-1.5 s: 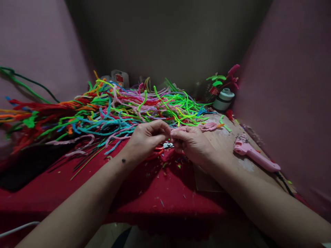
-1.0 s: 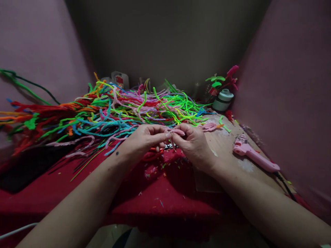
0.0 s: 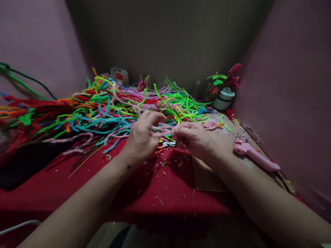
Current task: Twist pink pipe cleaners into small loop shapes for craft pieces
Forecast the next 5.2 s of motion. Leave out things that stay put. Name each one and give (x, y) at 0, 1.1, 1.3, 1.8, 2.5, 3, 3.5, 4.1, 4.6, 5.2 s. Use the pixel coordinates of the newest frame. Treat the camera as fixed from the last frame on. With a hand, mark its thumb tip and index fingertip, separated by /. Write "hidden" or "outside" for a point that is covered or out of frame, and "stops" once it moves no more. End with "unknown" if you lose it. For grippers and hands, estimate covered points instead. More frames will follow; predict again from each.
pink pipe cleaner: (170, 131) (174, 130) (174, 129) (175, 132) (199, 107) (211, 124) (211, 124) (211, 124) hidden hidden
pink pipe cleaner: hidden hidden hidden hidden hidden hidden (172, 131) (177, 123) (193, 111) (194, 118)
left hand: (164, 129)/(166, 125) (173, 135)/(170, 142) (174, 133)/(171, 145) (179, 139)/(170, 150) (195, 120)/(186, 127) (199, 111)/(197, 112) (163, 129)/(163, 131) (165, 118)/(163, 120) (157, 112)/(156, 115) (162, 114)/(164, 115)
right hand: (176, 133)/(180, 140) (176, 132)/(180, 137) (175, 131)/(176, 137) (177, 122)/(175, 130) (160, 165)/(169, 167) (160, 155)/(170, 161) (152, 174)/(163, 174) (171, 129)/(164, 127) (203, 103)/(197, 110) (184, 122)/(181, 104)

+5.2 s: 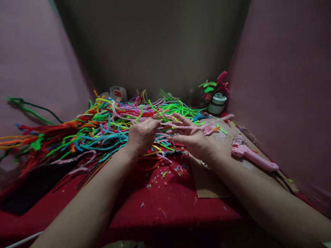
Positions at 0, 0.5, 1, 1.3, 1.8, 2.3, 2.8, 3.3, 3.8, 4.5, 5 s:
pink pipe cleaner: (187, 127) (183, 123) (183, 123) (186, 122) (192, 120) (176, 134) (164, 130) (160, 127) (167, 118) (163, 118) (162, 123)
left hand: (158, 127)/(161, 127) (162, 131)/(162, 134) (151, 130)/(154, 128) (166, 132)/(167, 132) (169, 124)/(173, 129) (163, 117)/(167, 118) (170, 125)/(165, 130) (159, 117)/(158, 122) (168, 129)/(169, 123) (174, 129)/(169, 134) (170, 127)/(164, 131)
right hand: (176, 133)/(174, 116) (187, 119)/(184, 124) (185, 120)/(183, 123) (183, 121)/(182, 126) (187, 118)/(185, 120) (173, 139)/(169, 140) (172, 153)/(165, 156) (170, 137)/(167, 142) (171, 137)/(169, 135) (169, 141)/(169, 143) (169, 140)/(171, 143)

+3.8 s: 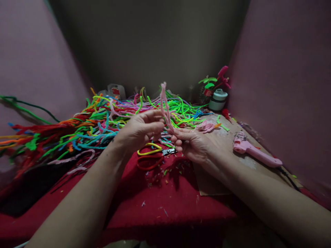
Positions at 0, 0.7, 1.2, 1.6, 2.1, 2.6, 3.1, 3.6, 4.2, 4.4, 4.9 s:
pink pipe cleaner: (166, 114) (162, 115) (161, 119) (164, 119) (165, 119) (173, 122) (161, 139) (173, 119) (176, 122) (173, 120) (170, 122)
left hand: (167, 125)/(168, 119) (174, 126)/(168, 131) (170, 124)/(163, 128) (171, 125)/(166, 128) (172, 126)/(168, 132) (170, 134)/(170, 138) (171, 135)/(167, 139) (173, 130)/(169, 137) (175, 132)/(170, 135) (172, 128)/(167, 132) (172, 131)/(165, 137)
right hand: (171, 133)/(169, 132) (169, 138)/(170, 140) (169, 137)/(171, 140) (170, 134)/(178, 144) (171, 135)/(179, 143) (173, 138)/(176, 145) (175, 138)/(173, 145) (171, 134)/(175, 142) (171, 134)/(174, 142) (169, 134)/(172, 143) (173, 131)/(170, 122)

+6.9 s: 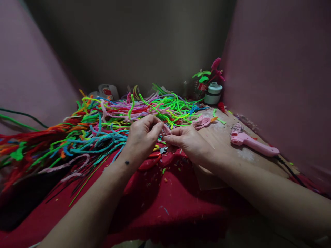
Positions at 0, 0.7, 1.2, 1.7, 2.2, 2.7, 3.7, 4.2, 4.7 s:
scissors with red and yellow handles: (159, 152) (159, 152) (159, 152) (159, 152) (159, 152) (159, 152) (153, 161) (144, 133) (146, 134)
left hand: (162, 125)/(165, 131) (168, 126)/(167, 134) (165, 125)/(162, 133) (163, 122)/(162, 130) (165, 126)/(162, 133) (166, 126)/(162, 132) (146, 161)/(142, 163) (138, 143)/(136, 141) (134, 141)/(135, 144)
right hand: (163, 138)/(169, 147) (162, 140)/(171, 147) (165, 130)/(177, 145) (165, 135)/(175, 148) (165, 130)/(173, 147) (168, 128)/(169, 133) (174, 124)/(176, 130) (174, 125)/(174, 130) (173, 123)/(177, 131)

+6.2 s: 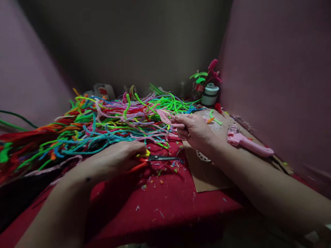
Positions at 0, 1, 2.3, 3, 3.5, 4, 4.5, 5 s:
pink pipe cleaner: (167, 120) (158, 140) (156, 140) (168, 129) (165, 132) (164, 132) (159, 135) (163, 133)
scissors with red and yellow handles: (149, 158) (159, 159) stops
left hand: (143, 160)/(141, 163) (158, 136)/(159, 141) (162, 136)/(157, 144) (168, 148)/(175, 147) (159, 136)/(161, 129) (158, 142)/(162, 139) (160, 144)/(160, 144) (158, 139)/(152, 131)
right hand: (174, 117)/(174, 123) (155, 149)/(163, 157) (154, 148)/(158, 154) (165, 137)/(168, 138) (164, 136)/(171, 142) (162, 136)/(162, 143) (160, 139)/(157, 144) (162, 138)/(161, 143)

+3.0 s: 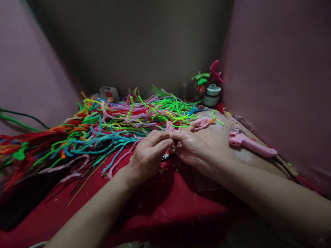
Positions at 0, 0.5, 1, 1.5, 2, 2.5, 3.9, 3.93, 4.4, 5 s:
pink pipe cleaner: (170, 130) (167, 132) (166, 132) (161, 135) (166, 133) (164, 133) (166, 135) (166, 136) (166, 141) (166, 137)
left hand: (170, 147)/(177, 147) (161, 136)/(163, 129) (161, 141)/(164, 139) (163, 144)/(162, 144) (160, 139)/(155, 132) (164, 139)/(158, 140) (167, 143)/(166, 144) (166, 141)/(165, 144) (166, 142)/(164, 150) (166, 143)/(162, 146)
right hand: (167, 137)/(170, 138) (166, 136)/(173, 142) (164, 136)/(164, 143) (163, 139)/(159, 144) (164, 138)/(164, 143) (164, 139)/(166, 145) (163, 138)/(166, 140) (162, 138)/(166, 140) (164, 132)/(166, 140) (163, 143)/(164, 141)

